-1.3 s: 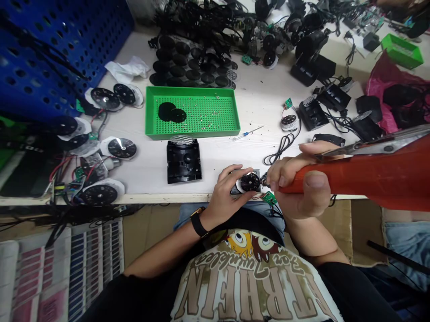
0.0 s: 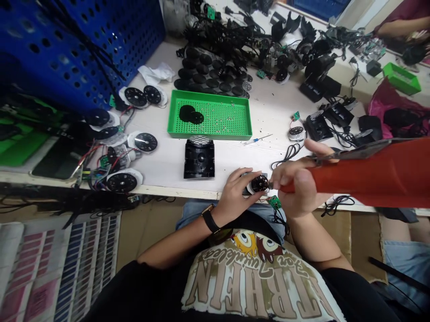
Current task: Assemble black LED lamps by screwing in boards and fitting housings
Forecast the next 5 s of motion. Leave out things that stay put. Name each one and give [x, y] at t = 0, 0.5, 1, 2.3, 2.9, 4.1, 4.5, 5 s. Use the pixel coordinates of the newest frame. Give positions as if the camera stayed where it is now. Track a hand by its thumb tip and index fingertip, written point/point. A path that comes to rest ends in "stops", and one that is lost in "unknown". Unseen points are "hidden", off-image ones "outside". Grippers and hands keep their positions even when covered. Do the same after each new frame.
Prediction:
orange electric screwdriver: [370, 175] [394, 146] [365, 136] [347, 146] [342, 145] [318, 144] [293, 133] [295, 131]
black perforated disc: [259, 183] [260, 183] [257, 176] [247, 167] [208, 150] [253, 145] [262, 146] [264, 144]
white LED board with motor and wires: [251, 188] [252, 186] [261, 186] stops
left hand: [263, 191]/[261, 174] [266, 192]/[262, 172] [262, 184]/[258, 162] [251, 176]/[248, 155] [216, 157]/[207, 137] [260, 159]/[257, 130] [263, 154]/[271, 133] [260, 149]/[270, 134]
right hand: [296, 170]/[296, 156] [328, 145]/[335, 135] [304, 145]/[311, 138] [303, 148]/[306, 141] [298, 150]/[302, 147] [283, 156]/[292, 156] [265, 152]/[279, 131] [267, 150]/[281, 132]

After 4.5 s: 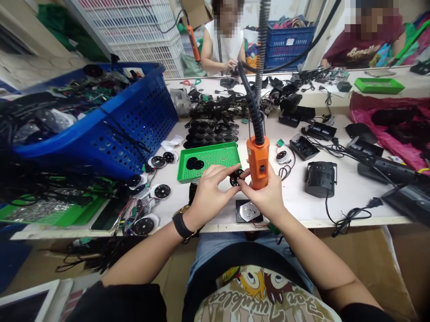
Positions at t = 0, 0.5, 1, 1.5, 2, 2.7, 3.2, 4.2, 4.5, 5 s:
orange electric screwdriver: [258, 162] [260, 160] [279, 156] [289, 158] [296, 170] [298, 166] [296, 170] [278, 151] [295, 148] [304, 157]
black perforated disc: [237, 177] [240, 175] [225, 170] hidden hidden hidden hidden hidden hidden hidden
left hand: [240, 183]/[241, 166] [239, 179]/[243, 166] [233, 179]/[225, 157] unknown
right hand: [240, 181]/[247, 163] [243, 179]/[250, 163] [257, 174]/[265, 159] [274, 169]/[283, 155] [285, 178]/[292, 162] [272, 182]/[288, 160] [265, 186]/[281, 171] [252, 169]/[256, 158] [266, 171]/[267, 158] [272, 177]/[274, 169]

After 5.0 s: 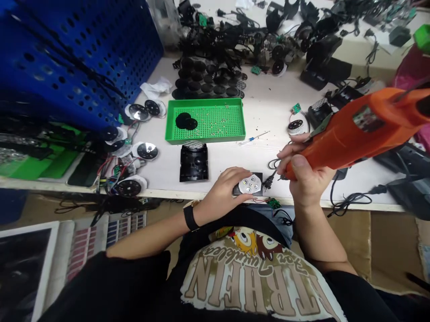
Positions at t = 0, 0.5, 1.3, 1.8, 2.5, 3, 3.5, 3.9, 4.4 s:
orange electric screwdriver: [353, 132] [355, 128] [353, 134] [345, 143] [340, 140] [344, 138] [354, 127] [358, 136] [348, 137]
white LED board with motor and wires: [250, 184] [250, 183] [249, 185] [243, 189] [252, 191] [245, 193] [250, 185] [253, 180] [248, 183]
left hand: [256, 198]/[256, 176] [256, 194]/[253, 173] [256, 195]/[249, 176] [249, 192]/[245, 177] [259, 204]/[252, 175] [260, 200]/[243, 178] [259, 189]/[257, 171] [253, 192]/[257, 170] [248, 188]/[253, 176]
right hand: [294, 155]/[294, 144] [314, 139]/[311, 127] [342, 173]/[300, 130] [285, 162]/[299, 140] [286, 161]/[302, 143] [285, 162]/[302, 143] [285, 162]/[290, 152] [283, 161]/[286, 154] [268, 165]/[274, 160]

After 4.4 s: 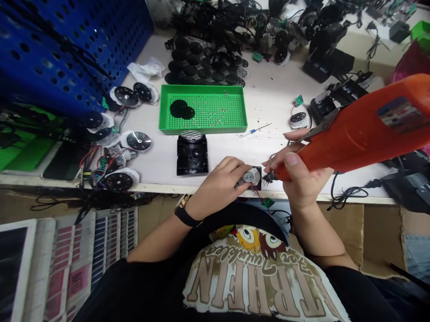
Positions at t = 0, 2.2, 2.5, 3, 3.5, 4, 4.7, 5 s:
orange electric screwdriver: [366, 128] [381, 157] [335, 119] [278, 72] stops
white LED board with motor and wires: [251, 176] [247, 170] stops
left hand: [251, 182]/[256, 170] [248, 171]/[246, 167] [247, 173]/[246, 161] [249, 172]/[245, 160] [249, 174]/[244, 162] [248, 174]/[245, 161] [249, 176]/[245, 161] [244, 174]/[245, 164]
right hand: [282, 156]/[287, 151] [306, 166]/[307, 150] unknown

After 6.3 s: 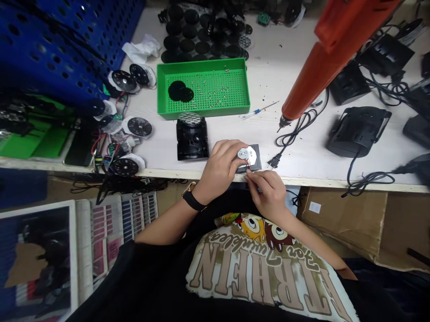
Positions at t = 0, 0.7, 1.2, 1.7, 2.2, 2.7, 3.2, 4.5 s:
white LED board with motor and wires: [247, 156] [247, 156] [246, 157] [243, 151] [245, 151] [246, 149] [249, 153] [278, 157]
left hand: [243, 157]/[249, 148] [244, 158]/[251, 150] [242, 157]/[250, 146] [243, 155]/[243, 145] [246, 152]/[244, 144] [245, 152]/[244, 144] [250, 155]/[246, 151] [257, 179]/[236, 132]
right hand: [249, 177]/[245, 175] [247, 179]/[243, 175] [244, 175]/[240, 176] [259, 172]/[255, 164] [246, 168]/[253, 154] [245, 167]/[255, 151] [248, 166]/[255, 148] [272, 151]/[279, 151]

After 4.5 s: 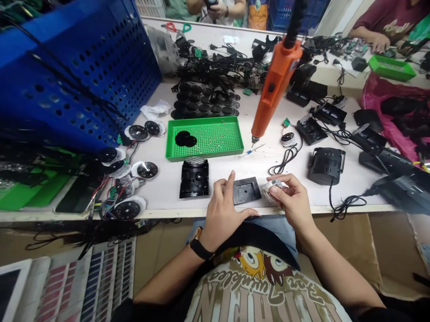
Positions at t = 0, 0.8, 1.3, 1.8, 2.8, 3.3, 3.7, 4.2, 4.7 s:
orange electric screwdriver: [274, 88] [274, 88] [274, 88] [274, 88] [274, 88] [274, 88] [274, 88] [274, 88] [266, 84]
white LED board with motor and wires: [273, 191] [245, 189] [244, 187] [244, 187] [246, 189] [248, 188] [245, 188] stops
left hand: [257, 211]/[236, 171] [248, 203]/[236, 174] [242, 202]/[234, 174] [241, 201]/[235, 174] [247, 199]/[247, 179] [246, 199]/[247, 177] [244, 202]/[244, 178] stops
right hand: [268, 186]/[273, 185] [237, 190]/[246, 184] [237, 188]/[245, 184] [240, 189]/[246, 180] [256, 205]/[253, 206] [256, 207]/[251, 210] [257, 205]/[250, 197] [262, 189]/[258, 183] [240, 111]/[246, 85]

